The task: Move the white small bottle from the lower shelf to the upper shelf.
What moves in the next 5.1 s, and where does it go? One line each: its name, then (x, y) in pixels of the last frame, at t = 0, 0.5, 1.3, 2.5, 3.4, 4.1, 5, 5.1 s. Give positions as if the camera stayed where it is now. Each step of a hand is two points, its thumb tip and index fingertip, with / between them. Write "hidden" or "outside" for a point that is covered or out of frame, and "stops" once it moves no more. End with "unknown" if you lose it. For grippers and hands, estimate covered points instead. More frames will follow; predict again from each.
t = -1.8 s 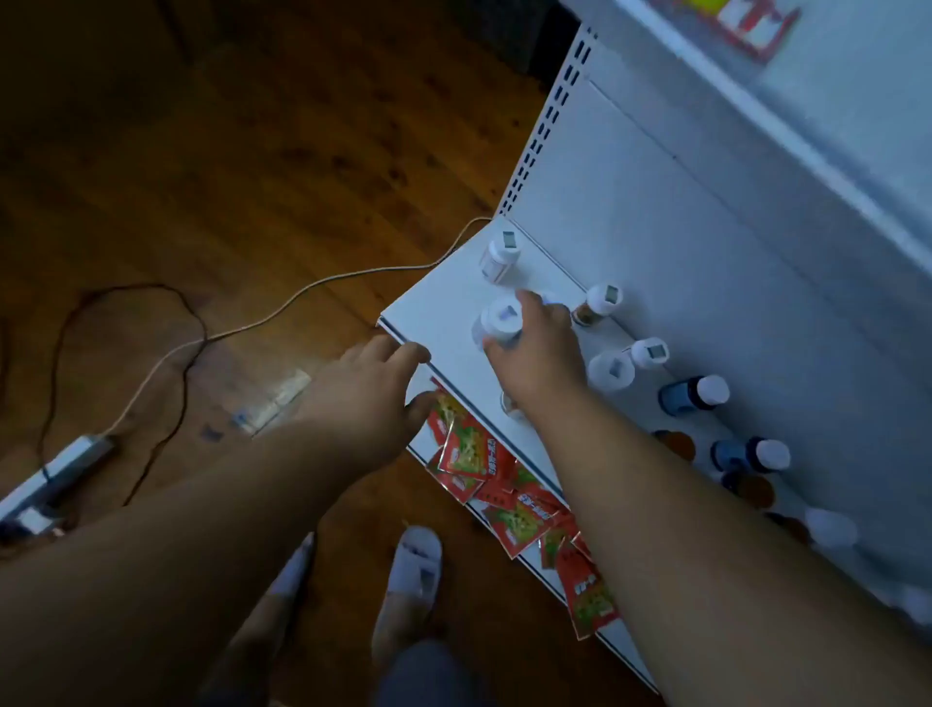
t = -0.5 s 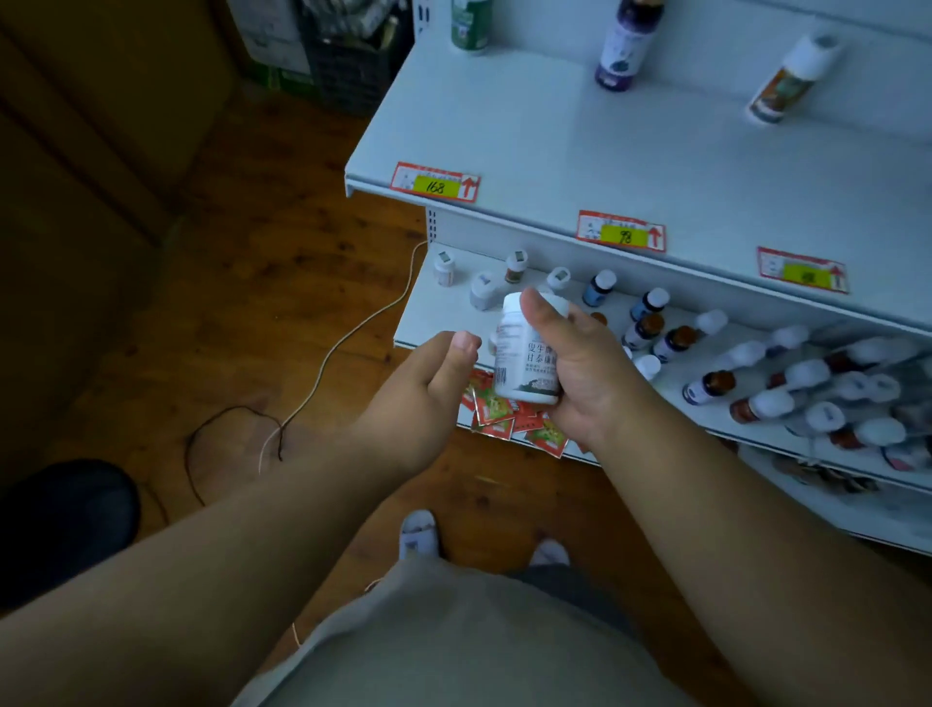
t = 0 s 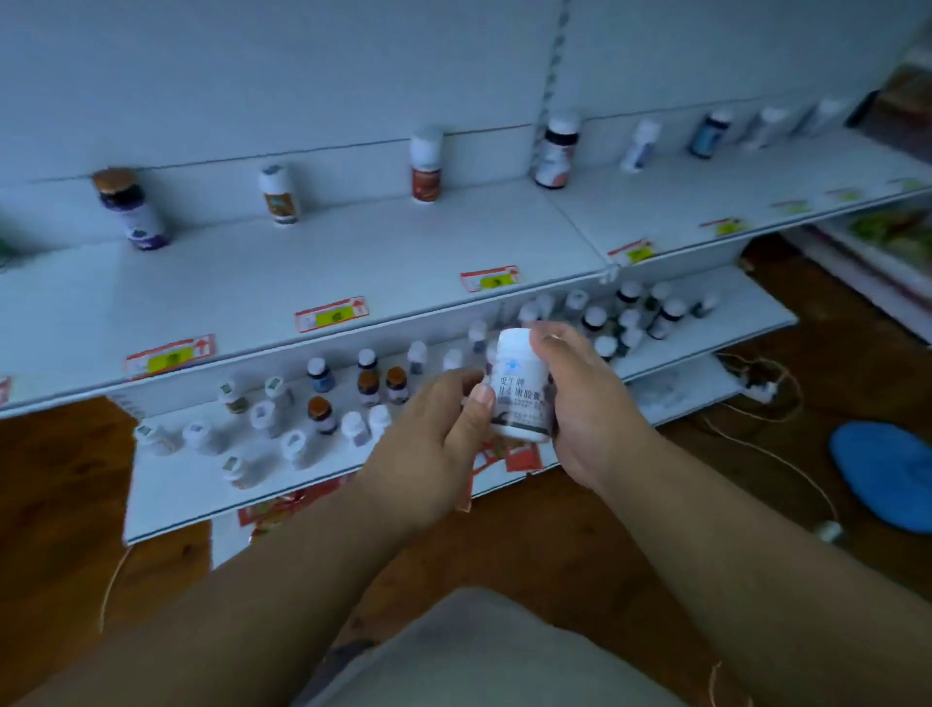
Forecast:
large white bottle with grey label: (521, 385) (819, 269) outside (901, 89) (891, 88) outside hidden hidden
left hand: (485, 386)/(496, 376) (815, 247)/(785, 267) outside (867, 117)/(851, 89) (863, 122)/(858, 84) (863, 190)/(833, 177) (704, 436)/(656, 439) (648, 434)/(600, 437)
right hand: (530, 336)/(519, 335) (847, 239)/(826, 239) outside (866, 104)/(862, 90) (860, 115)/(859, 93) (866, 147)/(851, 128) (701, 337)/(668, 336) (625, 353)/(601, 346)

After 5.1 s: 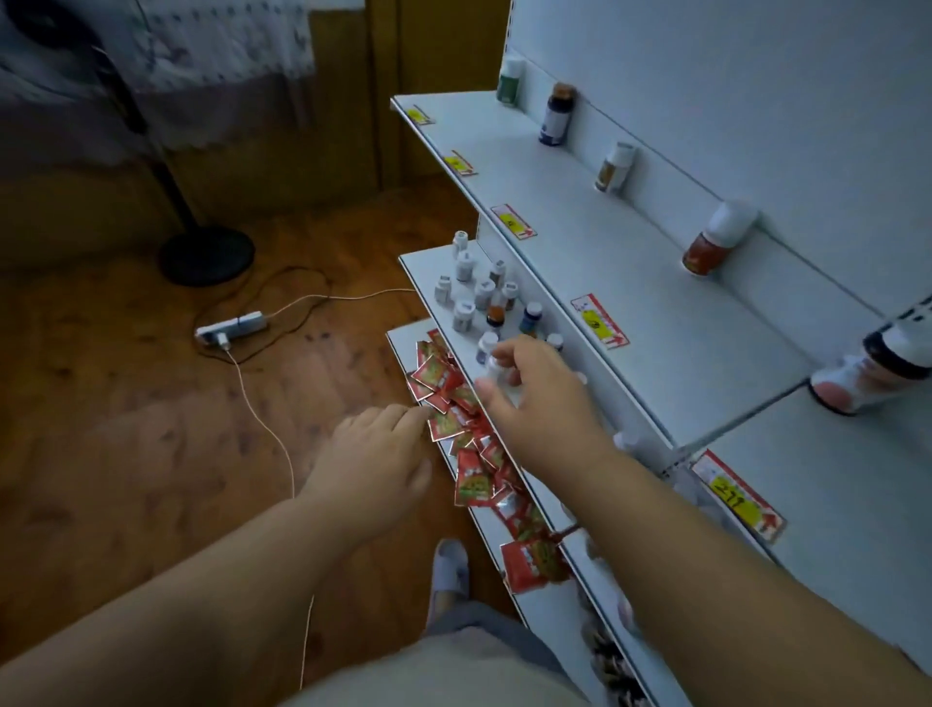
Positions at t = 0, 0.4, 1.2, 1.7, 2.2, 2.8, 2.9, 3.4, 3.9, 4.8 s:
small white bottle with orange label: (443, 289) (443, 289) (438, 279) (422, 263) (386, 118) (463, 83) (502, 106) (606, 179) (632, 188) (636, 183)
left hand: (424, 449)/(423, 410) (374, 271)/(379, 247) (403, 269)/(407, 261) (390, 242)/(393, 248) (353, 70)/(387, 118) (436, 41)/(472, 87) (472, 67)/(502, 105) (574, 169)/(597, 153) (588, 164)/(629, 143) (501, 174)/(531, 154)
right hand: (478, 361)/(485, 344) (406, 227)/(413, 219) (427, 280)/(451, 269) (415, 257)/(433, 258) (399, 95)/(401, 100) (467, 51)/(494, 60) (502, 74)/(529, 86) (600, 156)/(628, 166) (617, 181)/(643, 184) (548, 151)/(576, 146)

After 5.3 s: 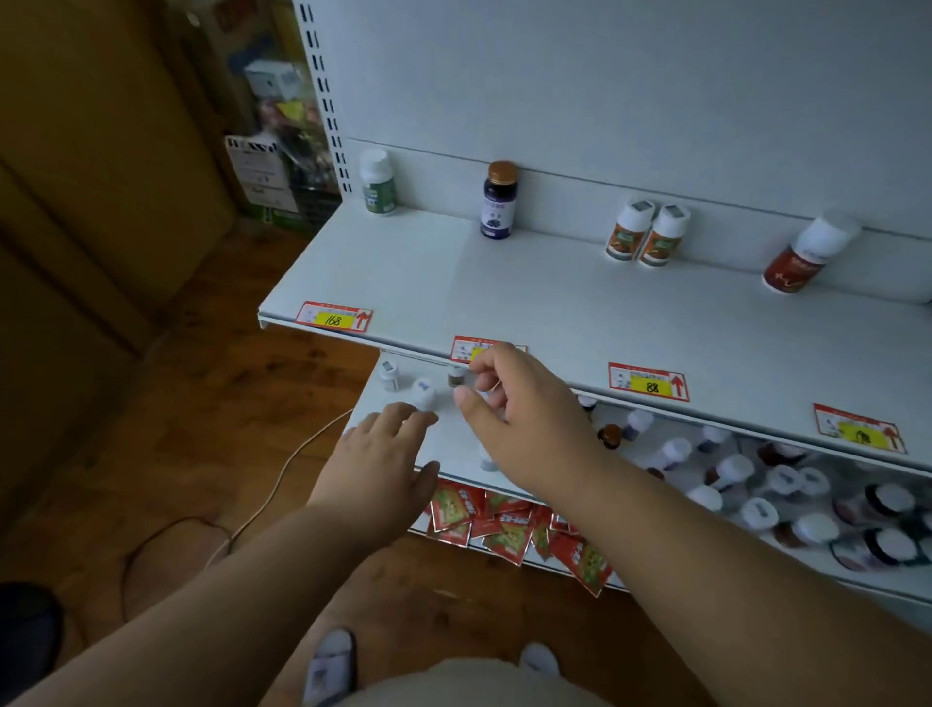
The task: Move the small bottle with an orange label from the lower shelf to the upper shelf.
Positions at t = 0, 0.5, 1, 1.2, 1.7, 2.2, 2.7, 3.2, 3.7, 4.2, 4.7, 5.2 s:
small white bottle with orange label: (389, 375) (389, 375) (383, 377) (373, 386) (340, 413) (333, 434) (684, 397) (664, 267) (631, 256) stops
left hand: (442, 459)/(437, 412) (321, 425)/(319, 396) (354, 421)/(344, 403) (353, 415)/(345, 397) (278, 411)/(298, 411) (220, 399)/(302, 410) (656, 391)/(658, 386) (629, 306)/(605, 266) (626, 291)/(602, 248) (623, 300)/(599, 247) (584, 395)/(565, 333) (398, 457)/(411, 418)
right hand: (460, 385)/(468, 368) (319, 405)/(336, 384) (367, 377)/(375, 353) (374, 377)/(388, 360) (324, 421)/(336, 396) (276, 399)/(335, 389) (693, 341)/(713, 337) (650, 252)/(686, 226) (626, 255)/(644, 236) (628, 267)/(656, 228) (599, 344)/(615, 303) (435, 441)/(450, 420)

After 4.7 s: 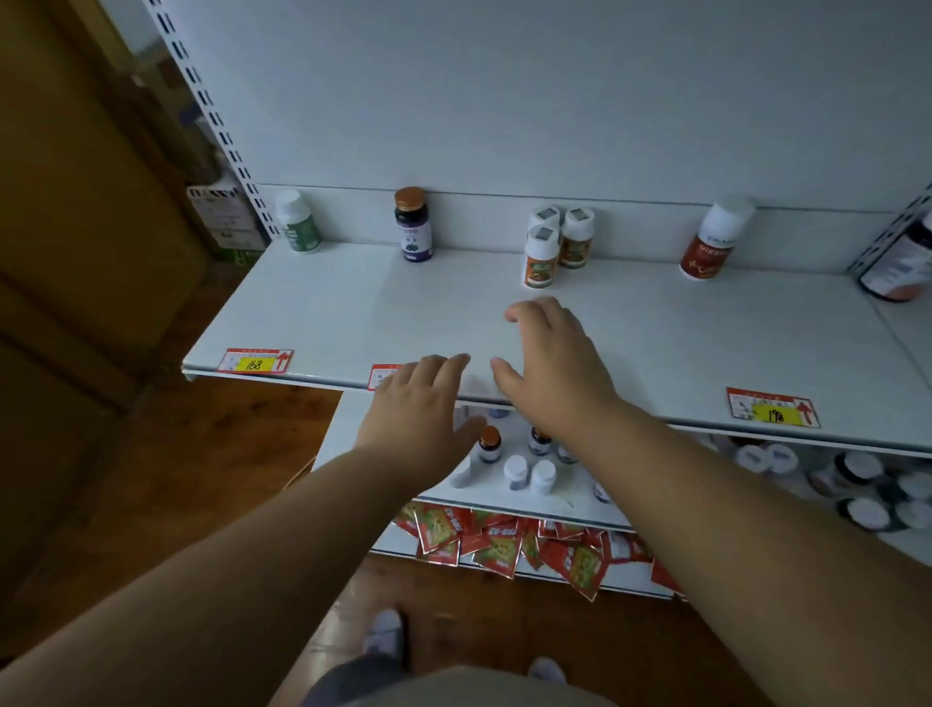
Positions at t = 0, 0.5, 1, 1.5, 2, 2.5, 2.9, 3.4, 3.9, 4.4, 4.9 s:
large white bottle with grey label: (392, 423) (392, 423) (392, 423) (387, 421) (327, 491) (412, 592) outside outside outside outside outside
left hand: (481, 411)/(462, 352) (324, 492)/(337, 451) (362, 476)/(360, 446) (349, 459)/(348, 449) (257, 496)/(293, 492) (329, 538)/(402, 566) outside outside outside outside outside
right hand: (492, 359)/(504, 317) (359, 472)/(374, 449) (375, 466)/(394, 443) (370, 437)/(391, 419) (300, 485)/(321, 475) (396, 570)/(419, 536) outside outside outside outside outside

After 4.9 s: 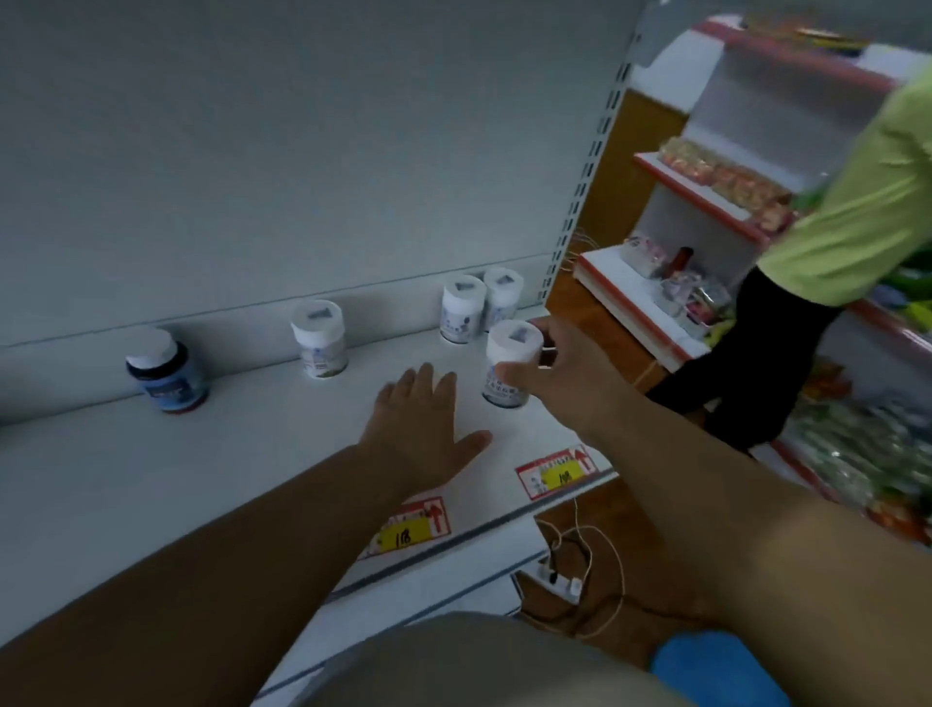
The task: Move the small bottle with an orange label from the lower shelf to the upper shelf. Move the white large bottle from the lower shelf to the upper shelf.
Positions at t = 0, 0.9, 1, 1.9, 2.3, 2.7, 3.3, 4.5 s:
large white bottle with grey label: (511, 363) (476, 336) stops
left hand: (487, 428)/(449, 366) (482, 383)/(436, 338) (480, 392)/(437, 338) outside unknown
right hand: (496, 361)/(516, 328) (476, 356)/(486, 296) (475, 357)/(494, 294) outside unknown

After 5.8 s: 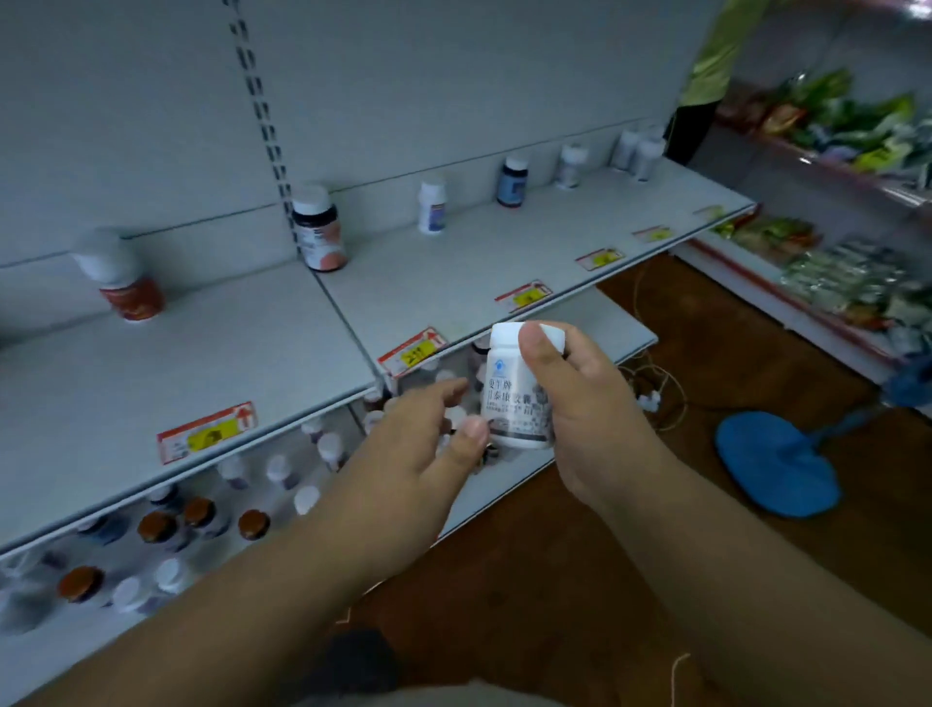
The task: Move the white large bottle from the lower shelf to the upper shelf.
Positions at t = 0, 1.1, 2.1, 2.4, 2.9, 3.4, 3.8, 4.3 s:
large white bottle with grey label: (521, 385) (811, 180) (667, 152) (664, 149) (689, 144) (689, 144) hidden hidden
left hand: (477, 408)/(476, 366) (826, 171)/(790, 180) (670, 165)/(659, 135) (669, 167)/(660, 135) (677, 188)/(669, 158) (686, 287)/(654, 270) (622, 486)/(568, 478) (345, 611)/(272, 625)
right hand: (525, 336)/(507, 335) (820, 151)/(811, 151) (670, 154)/(663, 134) (669, 156)/(664, 134) (695, 152)/(695, 125) (702, 235)/(674, 204) (627, 415)/(578, 392) (279, 547)/(219, 530)

